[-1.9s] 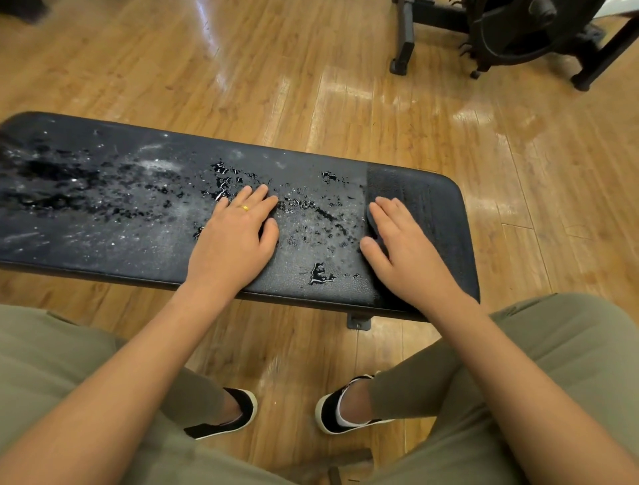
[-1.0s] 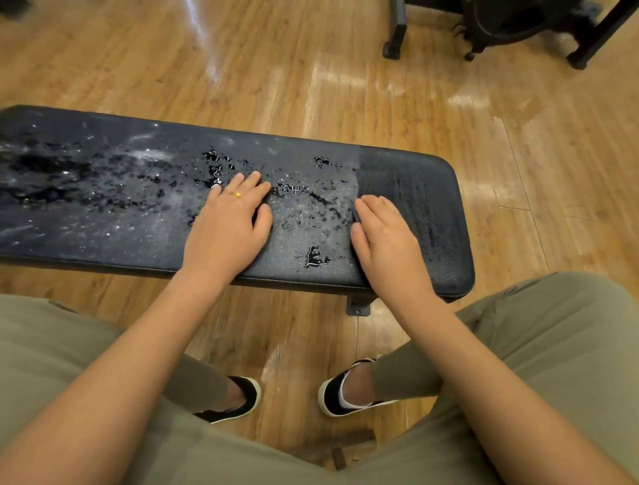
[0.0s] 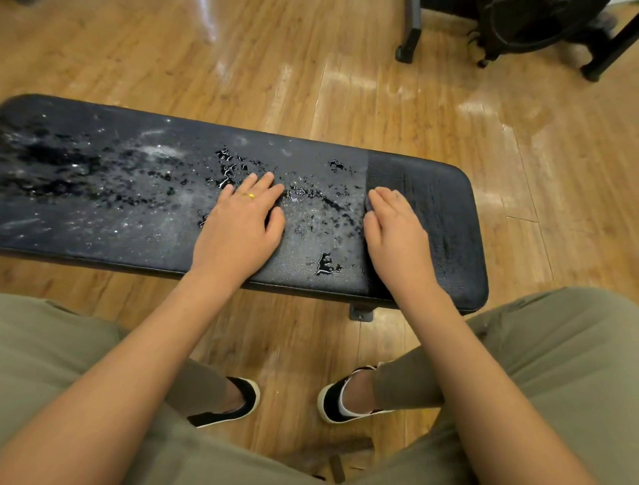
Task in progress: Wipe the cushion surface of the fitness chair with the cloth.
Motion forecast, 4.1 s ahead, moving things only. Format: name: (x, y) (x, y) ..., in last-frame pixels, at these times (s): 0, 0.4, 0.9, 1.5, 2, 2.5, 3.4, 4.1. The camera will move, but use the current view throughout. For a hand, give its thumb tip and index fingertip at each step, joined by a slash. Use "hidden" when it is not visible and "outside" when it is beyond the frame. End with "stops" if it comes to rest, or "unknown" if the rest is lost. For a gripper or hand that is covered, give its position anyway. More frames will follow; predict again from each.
small dark grey cloth: (370, 205) (370, 195) (366, 229) (365, 200) (365, 178) (362, 237) (365, 181) hidden
right hand: (374, 211)/(371, 199) (373, 200)/(370, 191) (367, 240)/(369, 222) (377, 159)/(374, 166) (372, 180)/(367, 174) (368, 245)/(364, 225) (369, 183)/(367, 182) (364, 160)/(363, 167)

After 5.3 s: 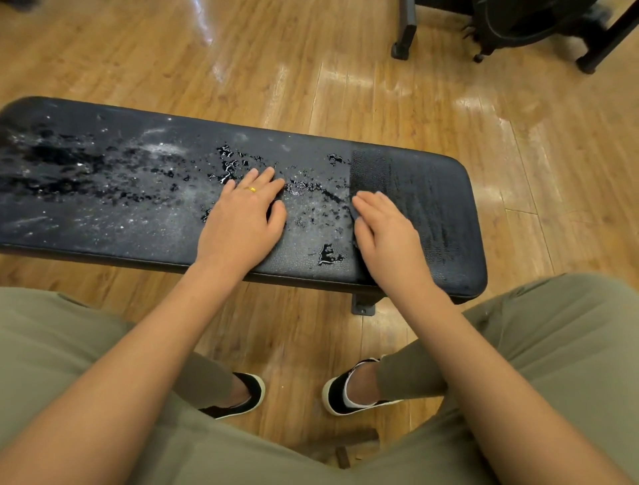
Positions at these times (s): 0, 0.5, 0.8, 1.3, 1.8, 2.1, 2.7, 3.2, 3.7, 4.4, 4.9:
small dark grey cloth: (356, 213) (350, 270) (355, 221) (353, 155) (348, 142) (351, 185) (350, 186) (349, 187) (347, 214) (352, 172) (350, 194)
right hand: (360, 216)/(357, 198) (352, 280)/(353, 252) (358, 228)/(355, 211) (361, 158)/(355, 164) (353, 142)/(347, 139) (358, 187)/(351, 180) (356, 191)/(348, 184) (354, 194)/(350, 190) (350, 221)/(349, 204) (344, 181)/(352, 156) (341, 203)/(349, 168)

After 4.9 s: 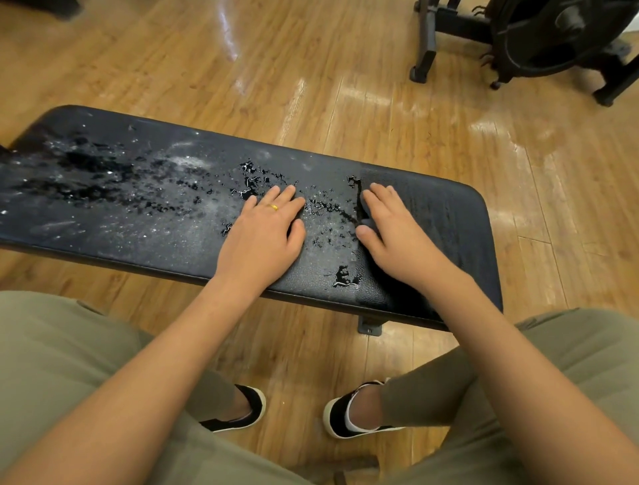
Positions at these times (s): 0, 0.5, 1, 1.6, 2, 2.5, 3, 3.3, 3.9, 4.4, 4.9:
small dark grey cloth: (367, 216) (361, 214) (363, 212) (357, 241) (355, 263) (361, 176) (359, 171) (358, 214) (350, 255) (346, 270) (348, 251)
right hand: (359, 225)/(368, 191) (359, 224)/(362, 199) (360, 222)/(366, 197) (352, 252)/(358, 232) (349, 271)/(355, 247) (358, 182)/(362, 181) (358, 176)/(363, 178) (354, 222)/(356, 201) (344, 269)/(349, 242) (340, 282)/(347, 255) (342, 261)/(346, 237)

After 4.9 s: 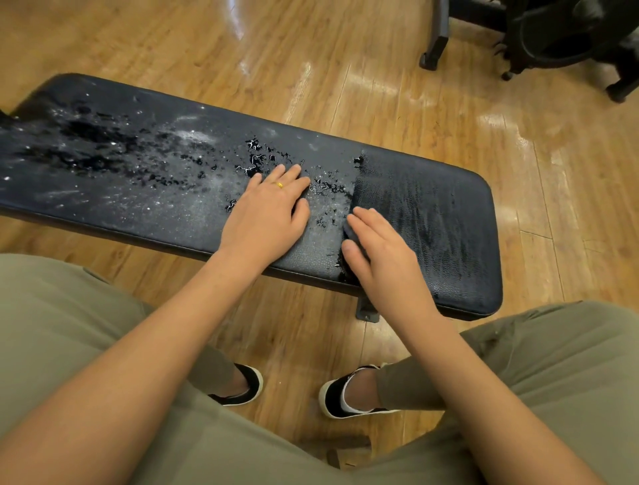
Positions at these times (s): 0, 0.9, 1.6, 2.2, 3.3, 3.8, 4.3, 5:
small dark grey cloth: (351, 232) (358, 185) (346, 234) (340, 247) (348, 174) (341, 206) (340, 217) (342, 191)
right hand: (346, 242)/(350, 219) (358, 193)/(362, 178) (344, 244)/(348, 222) (338, 257)/(344, 230) (348, 183)/(351, 175) (341, 216)/(345, 195) (339, 229)/(342, 213) (340, 200)/(343, 179)

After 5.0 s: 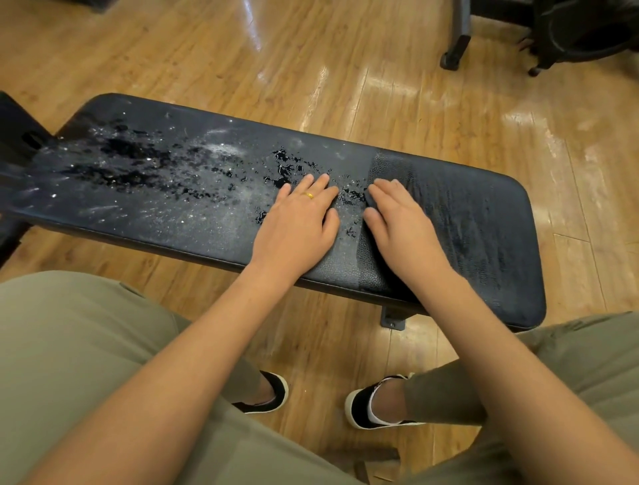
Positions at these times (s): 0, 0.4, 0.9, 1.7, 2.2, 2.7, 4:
small dark grey cloth: (371, 200) (372, 175) (363, 248) (375, 141) (368, 169) (372, 203) (354, 270)
right hand: (369, 209)/(372, 187) (368, 188)/(370, 182) (360, 263)/(366, 234) (378, 149)/(380, 158) (370, 175)/(370, 169) (375, 211)/(372, 193) (351, 286)/(357, 250)

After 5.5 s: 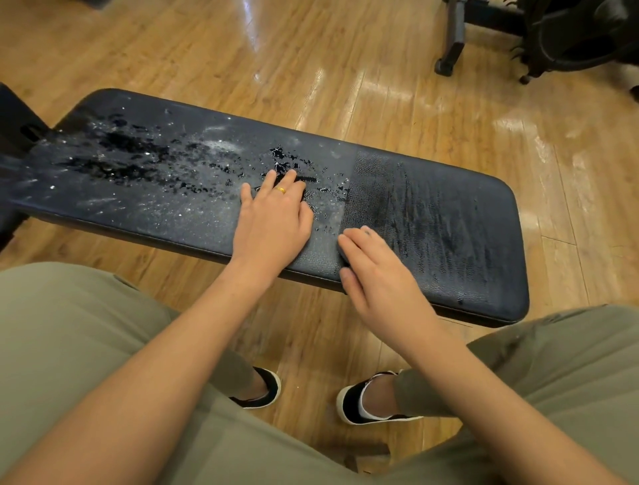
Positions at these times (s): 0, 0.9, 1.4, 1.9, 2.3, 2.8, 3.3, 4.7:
small dark grey cloth: (345, 256) (356, 176) (351, 189) (344, 212) (343, 219) (347, 211) (348, 155) (342, 261)
right hand: (344, 268)/(341, 241) (358, 185)/(359, 181) (353, 196)/(352, 182) (347, 223)/(342, 204) (346, 230)/(344, 209) (348, 221)/(348, 202) (348, 166)/(346, 164) (335, 271)/(334, 240)

